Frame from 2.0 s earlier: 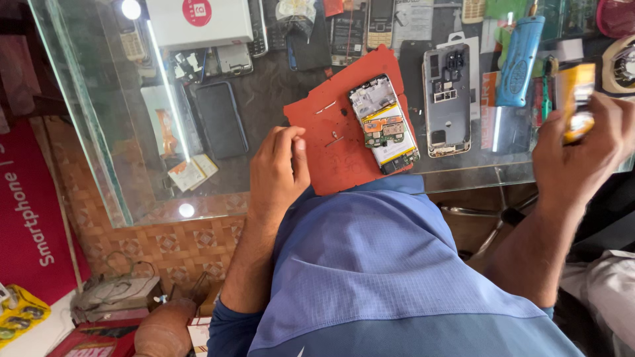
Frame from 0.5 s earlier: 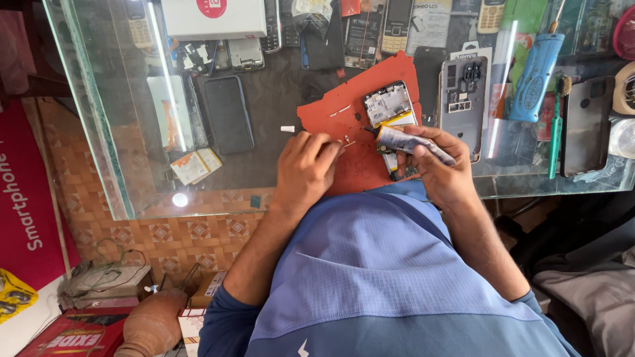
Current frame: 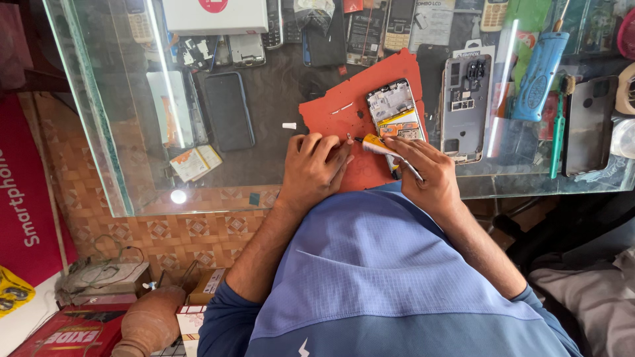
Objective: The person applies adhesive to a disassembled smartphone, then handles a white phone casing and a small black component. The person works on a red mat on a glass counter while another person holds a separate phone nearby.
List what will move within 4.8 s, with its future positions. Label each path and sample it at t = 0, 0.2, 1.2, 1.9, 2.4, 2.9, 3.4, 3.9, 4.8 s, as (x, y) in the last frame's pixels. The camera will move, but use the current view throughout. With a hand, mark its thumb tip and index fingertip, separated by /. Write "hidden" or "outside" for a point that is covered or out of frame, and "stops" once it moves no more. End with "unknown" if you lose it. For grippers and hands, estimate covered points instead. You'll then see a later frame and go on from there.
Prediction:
yellow T-7000 glue tube: (387, 151) (386, 150) (382, 147) (381, 144) (402, 152) (376, 164) (376, 161) (379, 159) (379, 156)
left hand: (351, 157)/(350, 141) (350, 156)/(349, 142) (350, 157)/(348, 143) (350, 158)/(351, 143) (344, 155)/(345, 142) (324, 162)/(338, 144) (327, 161)/(339, 146) (332, 160)/(342, 144) (338, 157)/(343, 144)
right hand: (402, 161)/(388, 135) (402, 160)/(386, 136) (407, 160)/(385, 134) (404, 156)/(384, 132) (416, 158)/(406, 137) (396, 170)/(379, 150) (396, 168)/(380, 149) (396, 166)/(383, 147) (400, 164)/(384, 144)

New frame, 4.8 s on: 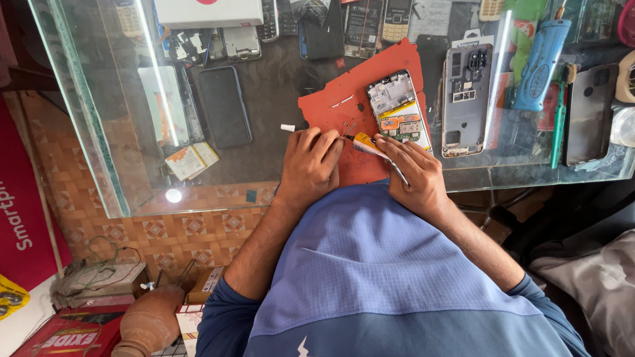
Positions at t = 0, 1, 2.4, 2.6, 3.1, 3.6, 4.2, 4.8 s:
yellow T-7000 glue tube: (376, 151) (381, 144) (517, 90) (557, 88) (536, 101) stops
left hand: (334, 152)/(339, 140) (332, 154)/(337, 140) (329, 157)/(339, 141) (324, 150)/(337, 136) (326, 126)/(323, 120) (330, 130)/(336, 122) (329, 123)/(327, 128) (339, 126)/(331, 125)
right hand: (397, 159)/(381, 138) (401, 158)/(386, 133) (514, 112)/(530, 81) (540, 106)/(558, 77) (477, 126)/(484, 116) (433, 137)/(435, 130) (418, 136)/(419, 129) (387, 144)/(387, 137)

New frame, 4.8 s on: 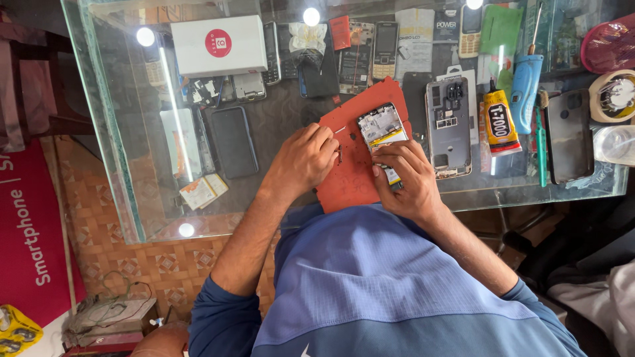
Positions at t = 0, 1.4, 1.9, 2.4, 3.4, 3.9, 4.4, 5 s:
opened smartphone chassis with battery: (389, 145) (389, 145) (389, 145) (389, 145) (387, 144) (376, 143) (382, 140) (382, 142)
phone motherboard with copper shield: (392, 152) (392, 152) (392, 152) (392, 152) (398, 156) (403, 169) stops
small black flex cable component: (339, 156) hidden (334, 151) (393, 150) (409, 150) (375, 153) (369, 150) (368, 153)
left hand: (335, 153)/(328, 152) (334, 153)/(328, 150) (333, 150)/(328, 146) (314, 144)/(315, 133) (392, 165)/(379, 109) (342, 131)/(383, 118) (358, 141)/(394, 134) (364, 145)/(387, 128)
right hand: (378, 167)/(376, 159) (343, 162)/(349, 153) (340, 154)/(342, 148) (394, 147)/(395, 149) (414, 152)/(413, 154) (376, 158)/(383, 161) (374, 154)/(379, 157) (373, 160)/(384, 162)

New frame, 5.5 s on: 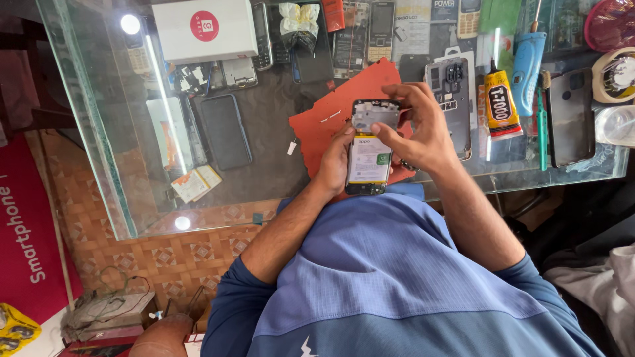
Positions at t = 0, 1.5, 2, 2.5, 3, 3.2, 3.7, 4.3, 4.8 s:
phone motherboard with copper shield: (406, 163) (406, 163) (406, 163) (406, 163) (415, 160) (425, 154) (434, 130) (393, 109) (385, 112)
left hand: (351, 128)/(380, 128) (361, 130)/(364, 125) (361, 131)/(364, 126) (354, 127)/(356, 121) stops
right hand: (376, 126)/(387, 88) (371, 128)/(388, 107) (373, 128)/(389, 111) (410, 116)/(414, 93) (413, 185)/(418, 150) (424, 176)/(429, 144) (427, 134)/(434, 127) (404, 120)/(414, 109) (407, 116)/(409, 106)

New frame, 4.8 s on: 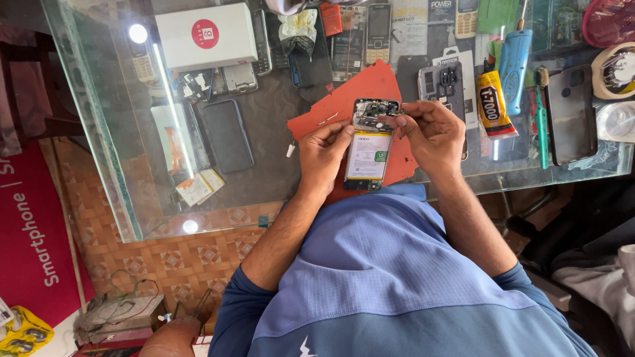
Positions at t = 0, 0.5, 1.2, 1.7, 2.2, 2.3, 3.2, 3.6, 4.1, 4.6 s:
left hand: (350, 129)/(353, 121) (351, 130)/(355, 122) (352, 130)/(355, 121) (351, 130)/(354, 121) (355, 130)/(357, 123) (356, 131)/(359, 124) (363, 132)/(365, 120) (368, 132)/(369, 125) (364, 133)/(368, 125) (365, 136)/(367, 121)
right hand: (402, 117)/(403, 108) (401, 116)/(402, 107) (400, 114)/(399, 105) (401, 114)/(399, 106) (398, 112)/(399, 106) (396, 111)/(398, 104) (395, 116)/(402, 109) (394, 115)/(401, 109) (396, 119)/(398, 112) (401, 127)/(401, 121)

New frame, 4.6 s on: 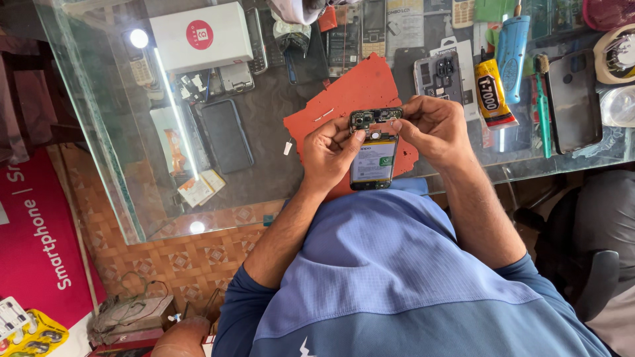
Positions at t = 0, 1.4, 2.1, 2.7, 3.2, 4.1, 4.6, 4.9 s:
left hand: (360, 134)/(362, 119) (367, 132)/(362, 120) (368, 133)/(366, 120) (361, 133)/(361, 103) (364, 135)/(364, 109) (358, 141)/(357, 99) stops

